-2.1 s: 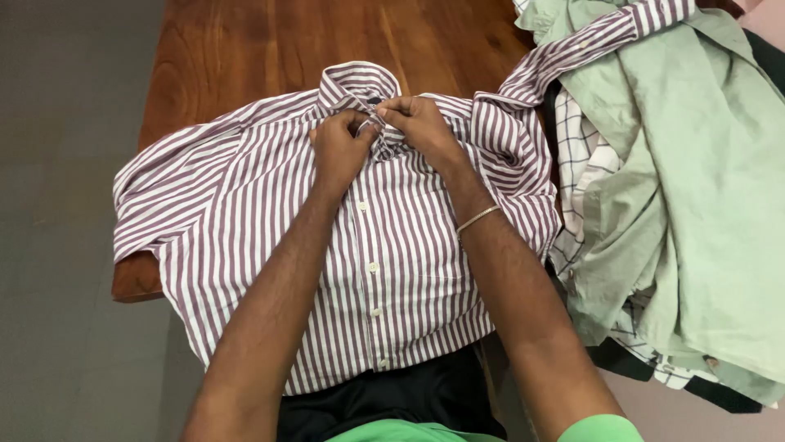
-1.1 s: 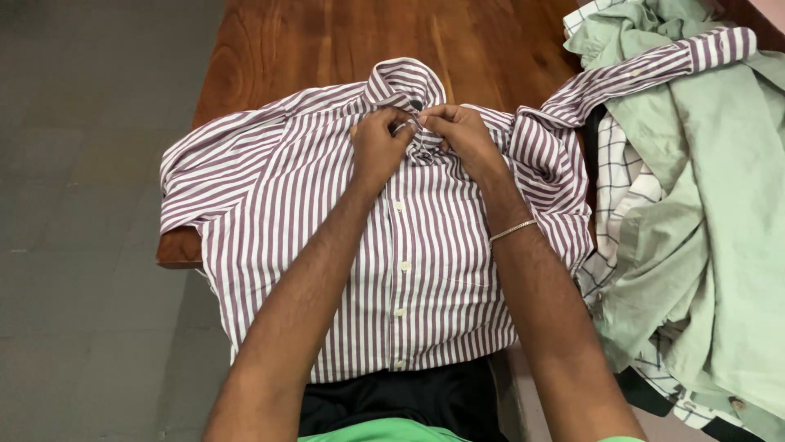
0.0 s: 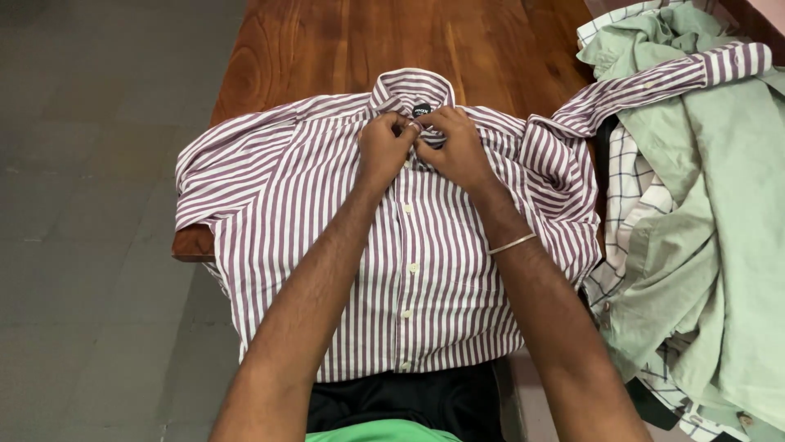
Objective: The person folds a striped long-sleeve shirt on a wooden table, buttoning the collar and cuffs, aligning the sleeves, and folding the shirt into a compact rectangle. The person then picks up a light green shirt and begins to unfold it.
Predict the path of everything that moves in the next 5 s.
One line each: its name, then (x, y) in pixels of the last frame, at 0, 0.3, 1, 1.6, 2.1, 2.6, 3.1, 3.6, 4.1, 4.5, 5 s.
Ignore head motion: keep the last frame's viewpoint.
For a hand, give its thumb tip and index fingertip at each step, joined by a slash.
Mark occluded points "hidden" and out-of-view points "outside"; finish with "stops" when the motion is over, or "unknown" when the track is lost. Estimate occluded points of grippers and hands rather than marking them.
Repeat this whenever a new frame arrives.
left hand: (415, 125)/(410, 128) (414, 126)/(411, 129) (417, 133)/(412, 128) (418, 138)/(418, 129) (423, 139)/(419, 129) (422, 135)/(416, 131) (417, 137)/(415, 128) stops
right hand: (419, 142)/(419, 121) (424, 137)/(417, 116) (430, 121)/(423, 115) (430, 128)/(427, 120) (431, 126)/(428, 122) (429, 131)/(423, 124) (430, 130)/(423, 124) (431, 128)/(423, 122) (430, 132)/(423, 123) (422, 142)/(421, 123) (426, 139)/(422, 120)

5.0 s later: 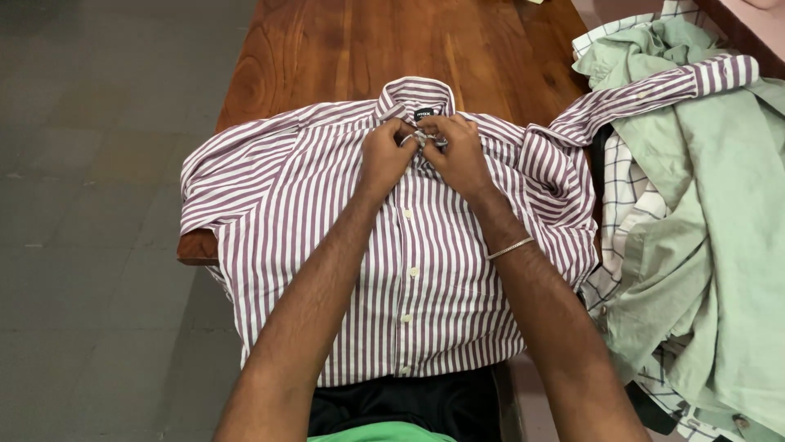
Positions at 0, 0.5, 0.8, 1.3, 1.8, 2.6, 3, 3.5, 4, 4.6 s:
left hand: (413, 138)/(412, 134) (421, 141)/(414, 141) (425, 135)/(414, 137) (426, 138)/(415, 139) (421, 134)/(415, 135) (381, 100)/(393, 104) (403, 120)/(406, 120) (371, 110)/(369, 105) (372, 103)/(370, 85) (390, 98)/(381, 88)
right hand: (426, 144)/(422, 125) (430, 134)/(427, 121) (429, 136)/(426, 123) (430, 131)/(427, 118) (468, 115)/(458, 117) (473, 109)/(463, 111) (462, 120)/(451, 106) (486, 99)/(497, 78) (477, 98)/(481, 82) (454, 106)/(457, 90)

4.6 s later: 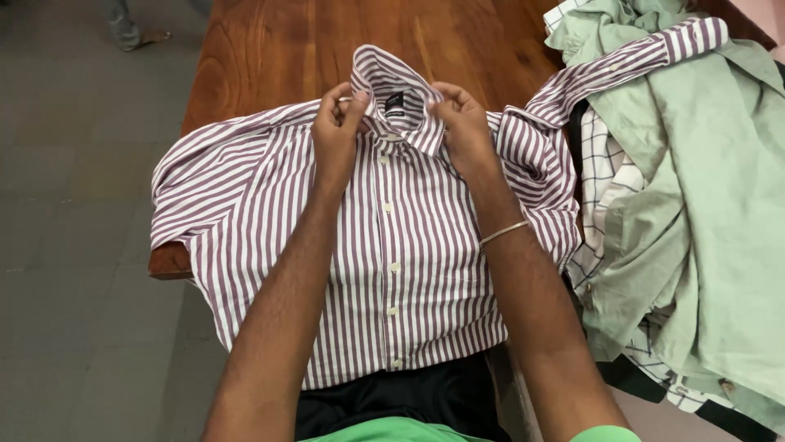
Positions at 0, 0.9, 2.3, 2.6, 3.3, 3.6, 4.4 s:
maroon and white striped long-sleeve shirt: (392, 246) (393, 245) (374, 203) stops
left hand: (361, 99)/(353, 88) (390, 143)/(372, 117) (358, 158)/(336, 130) (356, 155)/(335, 127) (357, 157)/(335, 126) (372, 178)/(353, 115) (263, 105)/(304, 98)
right hand: (428, 101)/(431, 85) (403, 141)/(404, 130) (614, 60)/(651, 24) (676, 70)/(711, 39) unknown

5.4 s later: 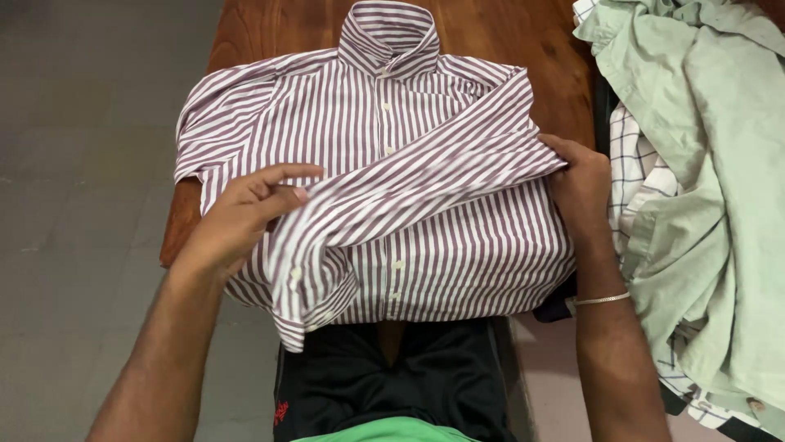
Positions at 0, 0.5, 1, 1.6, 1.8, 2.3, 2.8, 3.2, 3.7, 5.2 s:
maroon and white striped long-sleeve shirt: (392, 190) (398, 192) (398, 191) (401, 152) (407, 138) (407, 129) (402, 128) (402, 126) (397, 120) (399, 138)
left hand: (304, 194)/(322, 173) (313, 240)/(316, 224) (343, 185)/(319, 160) (351, 139)/(329, 111) (354, 124)/(336, 99) (354, 107)/(343, 82) (324, 102)/(308, 103) (301, 148)/(288, 121) (285, 130)/(280, 126) (282, 186)/(295, 179)
right hand: (551, 160)/(542, 134) (550, 190)/(542, 150) (476, 160)/(491, 138) (452, 122)/(475, 99) (454, 102)/(474, 81) (474, 85)/(478, 81) (457, 126)/(473, 103) (460, 115)/(471, 94) (472, 111)/(465, 91) (311, 219)/(297, 198)

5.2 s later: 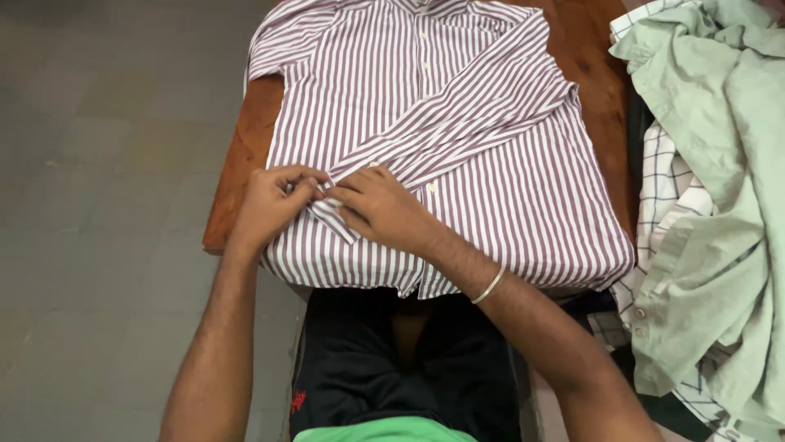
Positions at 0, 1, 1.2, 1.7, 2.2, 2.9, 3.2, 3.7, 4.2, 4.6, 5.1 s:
left hand: (312, 181)/(324, 175) (310, 183)/(308, 171) (308, 187)/(312, 175) (317, 188)/(310, 183) (318, 195)/(314, 187) (314, 202)/(319, 190) (319, 198)/(314, 191) (321, 208)/(318, 196) (325, 210)/(322, 198) (325, 207)/(322, 194) (333, 194)/(322, 183)
right hand: (338, 215)/(326, 194) (344, 224)/(340, 213) (341, 214)/(351, 205) (347, 215)/(334, 203) (335, 224)/(330, 204) (343, 219)/(329, 202) (339, 226)/(329, 204) (346, 207)/(345, 198) (349, 205)/(348, 197) stops

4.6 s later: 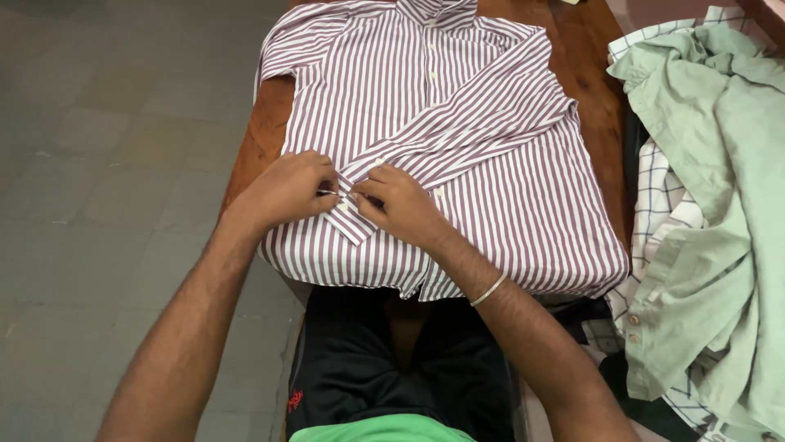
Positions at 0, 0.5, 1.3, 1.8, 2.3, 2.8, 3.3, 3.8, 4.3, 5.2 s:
left hand: (331, 201)/(329, 189) (340, 189)/(329, 178) (352, 177)/(351, 169) (349, 181)/(353, 168) (347, 178)/(350, 169) (343, 183)/(356, 170) (350, 186)/(356, 173) (352, 188)/(360, 170) (345, 182)/(356, 173) (358, 184)/(357, 171)
right hand: (356, 202)/(356, 194) (359, 199)/(358, 191) (353, 193)/(362, 180) (359, 189)/(363, 178) (359, 191)/(357, 174) (357, 192)/(358, 180) (359, 188)/(357, 176) (352, 195)/(356, 184) (360, 189)/(366, 181) (366, 179)/(362, 152)

